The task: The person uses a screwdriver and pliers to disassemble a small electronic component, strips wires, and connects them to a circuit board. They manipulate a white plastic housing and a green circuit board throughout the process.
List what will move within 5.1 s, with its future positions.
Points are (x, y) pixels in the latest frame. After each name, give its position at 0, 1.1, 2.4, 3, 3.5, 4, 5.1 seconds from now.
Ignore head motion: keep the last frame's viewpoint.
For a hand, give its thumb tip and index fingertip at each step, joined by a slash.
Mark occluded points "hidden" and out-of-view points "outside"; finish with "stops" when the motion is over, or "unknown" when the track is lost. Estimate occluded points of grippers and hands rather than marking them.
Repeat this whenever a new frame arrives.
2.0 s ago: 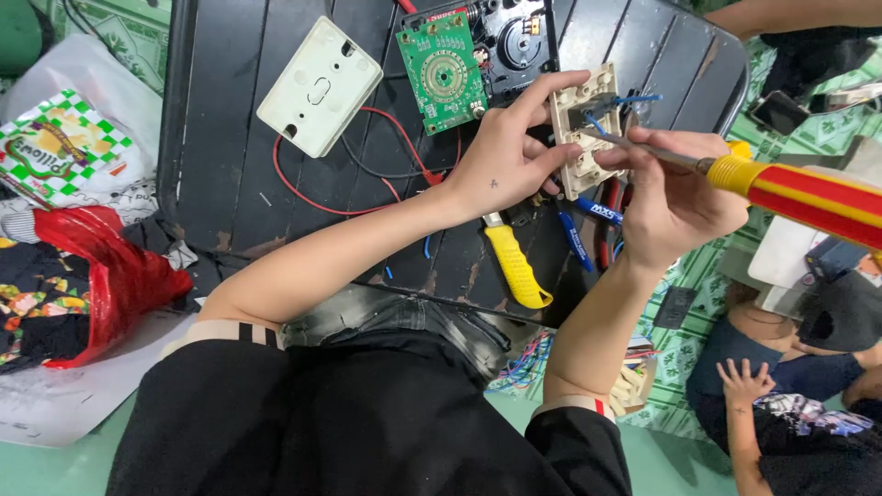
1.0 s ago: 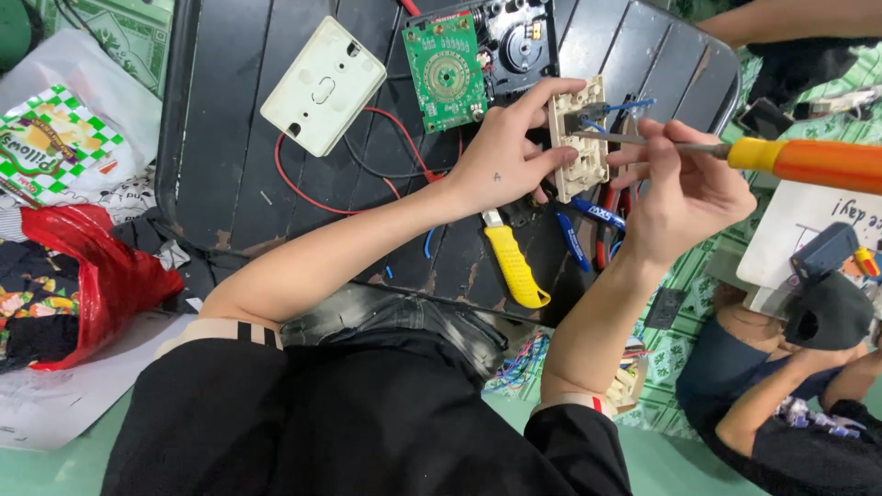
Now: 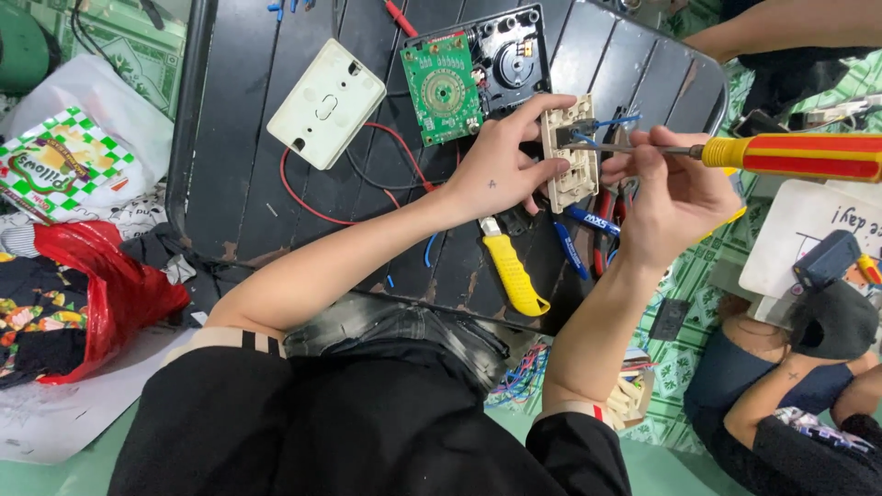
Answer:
red and yellow screwdriver: (728, 153) (750, 149) (640, 285) (653, 288) (661, 307) outside (718, 136)
cream switch plate with blue wires: (571, 152) (579, 160) (574, 136) (579, 138) (593, 141) (599, 162) (616, 107)
left hand: (569, 166)/(573, 103) (564, 169)/(576, 109) (545, 164)/(565, 110) (553, 165)/(572, 118) (564, 167)/(588, 123) (598, 161)/(605, 127) (597, 142)/(618, 56)
right hand: (648, 138)/(650, 133) (667, 146)/(735, 103) (639, 298)/(641, 268) (642, 302)/(650, 278) (645, 325)/(656, 293) outside (714, 151)/(733, 115)

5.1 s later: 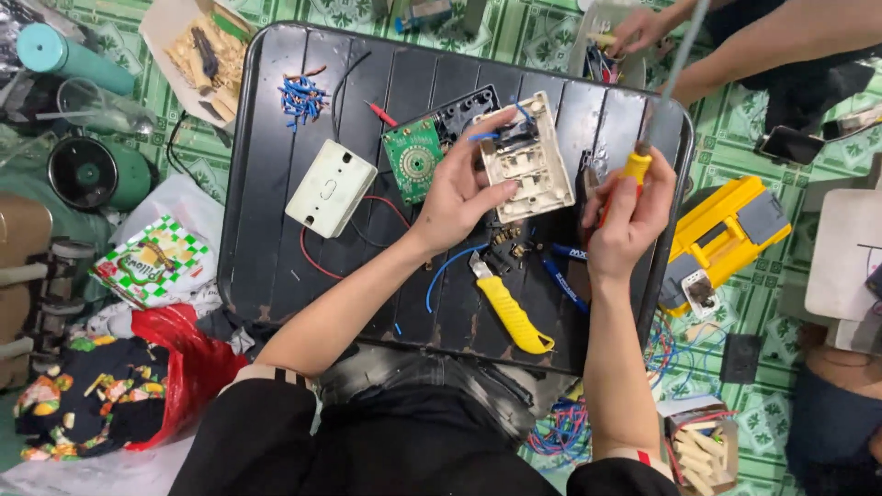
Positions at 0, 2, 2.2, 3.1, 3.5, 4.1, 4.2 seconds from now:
red and yellow screwdriver: (635, 167) (683, 248) (662, 258) (559, 212) (465, 397) (532, 324) (556, 324)
cream switch plate with blue wires: (524, 158) (335, 273) (342, 267) (436, 227) (499, 191) (565, 154) (565, 154)
left hand: (518, 188)/(513, 121) (342, 303)/(297, 278) (337, 301)/(293, 270) (390, 273)/(377, 241) unknown
right hand: (634, 180)/(643, 148) (709, 269)/(668, 254) (685, 285)/(650, 268) (510, 245)/(530, 196) (444, 410)/(434, 388) (519, 327)/(530, 308) (546, 331)/(551, 304)

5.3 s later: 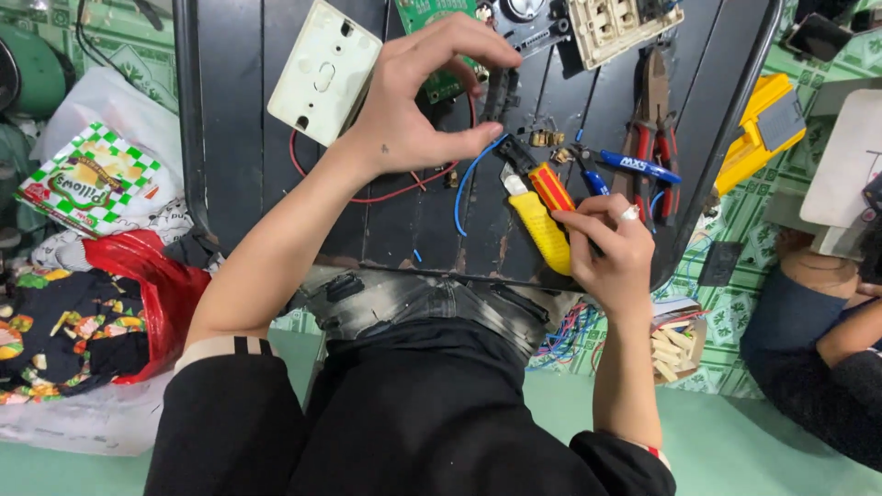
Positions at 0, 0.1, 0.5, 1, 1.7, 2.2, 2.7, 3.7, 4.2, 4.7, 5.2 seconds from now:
black plastic socket housing: (502, 94) (502, 90) (516, 99) (519, 87) (514, 96) (487, 68) (502, 88) (517, 135) (518, 106) stops
small brass terminal: hidden hidden hidden hidden hidden hidden hidden (547, 126) (565, 119) (533, 128) (529, 117)
left hand: (505, 117)/(511, 72) (503, 113)/(510, 67) (513, 126)/(516, 70) (511, 112)/(518, 50) (516, 106)/(530, 62) (495, 81)/(492, 30) (502, 94)/(512, 44) (509, 129)/(527, 100) (511, 124)/(521, 62) (519, 130)/(530, 81) (508, 120)/(518, 78)
right hand: (580, 215)/(556, 216) (578, 210)/(556, 213) (537, 139)/(539, 115) (566, 87)/(592, 63) (552, 96)/(564, 73) (606, 80)/(602, 85) (537, 132)/(536, 136) (545, 126)/(559, 111) (563, 122)/(576, 105) (533, 130)/(545, 119) (531, 118)/(538, 109)

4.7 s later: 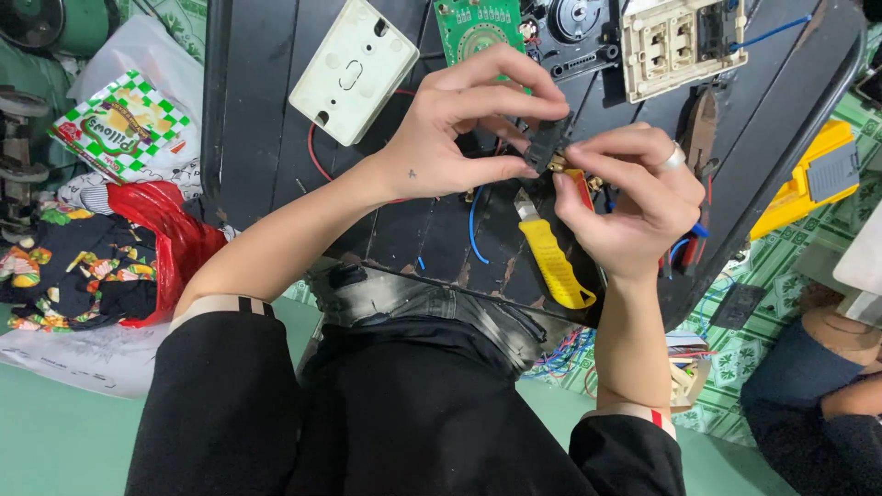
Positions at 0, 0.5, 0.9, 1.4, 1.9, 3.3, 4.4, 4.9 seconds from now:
black plastic socket housing: (549, 142) (536, 136) (533, 128) (532, 126) (530, 82) (541, 167) (527, 130) (539, 142)
small brass terminal: (558, 161) (557, 147) (550, 148) (536, 128) (520, 103) hidden hidden hidden
left hand: (542, 163)/(561, 117) (533, 151)/(548, 113) (529, 140)/(548, 99) (531, 133)/(544, 97) (521, 124)/(534, 60) (549, 192)/(561, 144) (538, 162)/(540, 98) (543, 176)/(552, 115)
right hand: (558, 163)/(572, 155) (558, 149)/(568, 142) (551, 147)/(563, 124) (548, 157)/(541, 141) (602, 156)/(603, 146) (559, 166)/(582, 169) (590, 179)/(588, 166) (591, 174)/(609, 189)

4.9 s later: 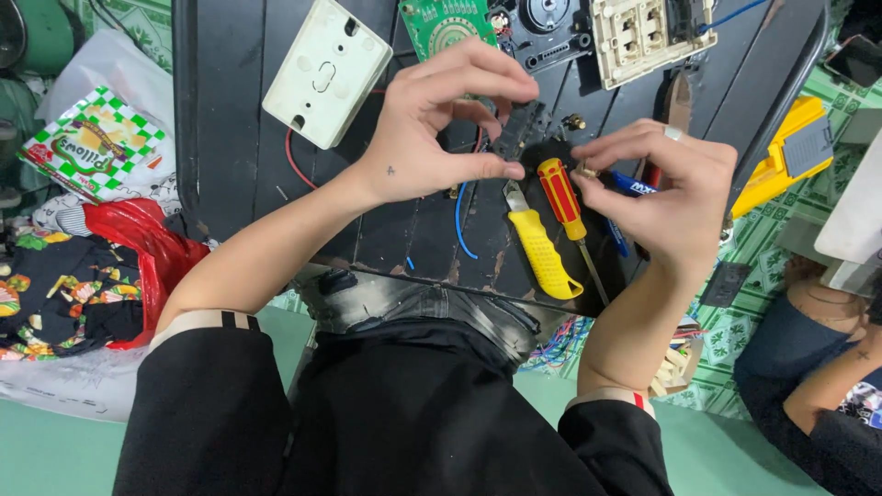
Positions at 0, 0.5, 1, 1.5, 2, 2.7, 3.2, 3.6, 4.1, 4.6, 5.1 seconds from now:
black plastic socket housing: (518, 131) (526, 147) stops
small brass terminal: (586, 171) (563, 150) (548, 149) (554, 143) (551, 141) (548, 139) (548, 139) (549, 140) (551, 140) (557, 139) (571, 133)
left hand: (524, 165)/(529, 102) (534, 178)/(542, 123) (529, 174)/(546, 127) (531, 177)/(545, 119) (531, 173)/(544, 110) (532, 178)/(542, 114) (528, 171)/(536, 113) (528, 162)/(540, 120) (527, 165)/(535, 108) stops
right hand: (572, 161)/(591, 174) (555, 155)/(572, 148) (534, 160)/(563, 143) (549, 151)/(566, 138) (539, 158)/(580, 118) (535, 148)/(575, 142) (539, 152)/(593, 119) (535, 153)/(573, 134) (541, 156)/(586, 134) (544, 153)/(596, 131) (581, 141)/(610, 114)

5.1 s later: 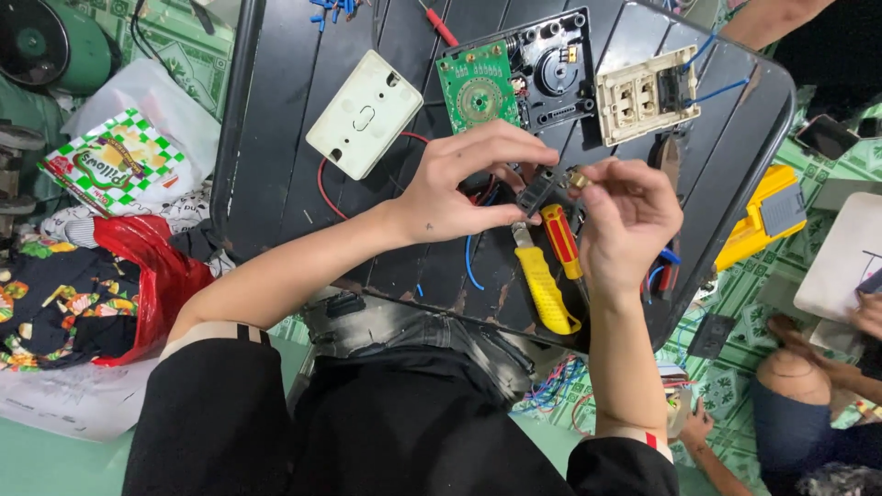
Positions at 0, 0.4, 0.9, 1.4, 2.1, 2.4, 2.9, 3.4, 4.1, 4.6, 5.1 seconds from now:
black plastic socket housing: (539, 189) (543, 187) (542, 187) (540, 174) (526, 153) (533, 167) (537, 183) (541, 185) (540, 186) (540, 183) (543, 177)
small brass terminal: (580, 172) (580, 172) (580, 172) (580, 172) (577, 171) (597, 166) (566, 176) (573, 176) (562, 176) (562, 178) hidden
left hand: (540, 212)/(554, 155) (540, 204)/(555, 149) (543, 205)/(559, 151) (545, 198)/(548, 145) (536, 180)/(534, 125) (540, 189)/(545, 141) (543, 199)/(551, 157) (543, 198)/(553, 160) (542, 200)/(551, 157) (543, 212)/(550, 154) (542, 201)/(556, 151)
right hand: (587, 186)/(613, 165) (603, 174)/(604, 166) (570, 185)/(581, 154) (615, 153)/(616, 151) (580, 169)/(589, 157) (595, 171)/(600, 161) (560, 192)/(573, 166) (569, 178)/(573, 172) (555, 181)/(567, 168) (546, 183)/(566, 174) (564, 172)/(572, 164)

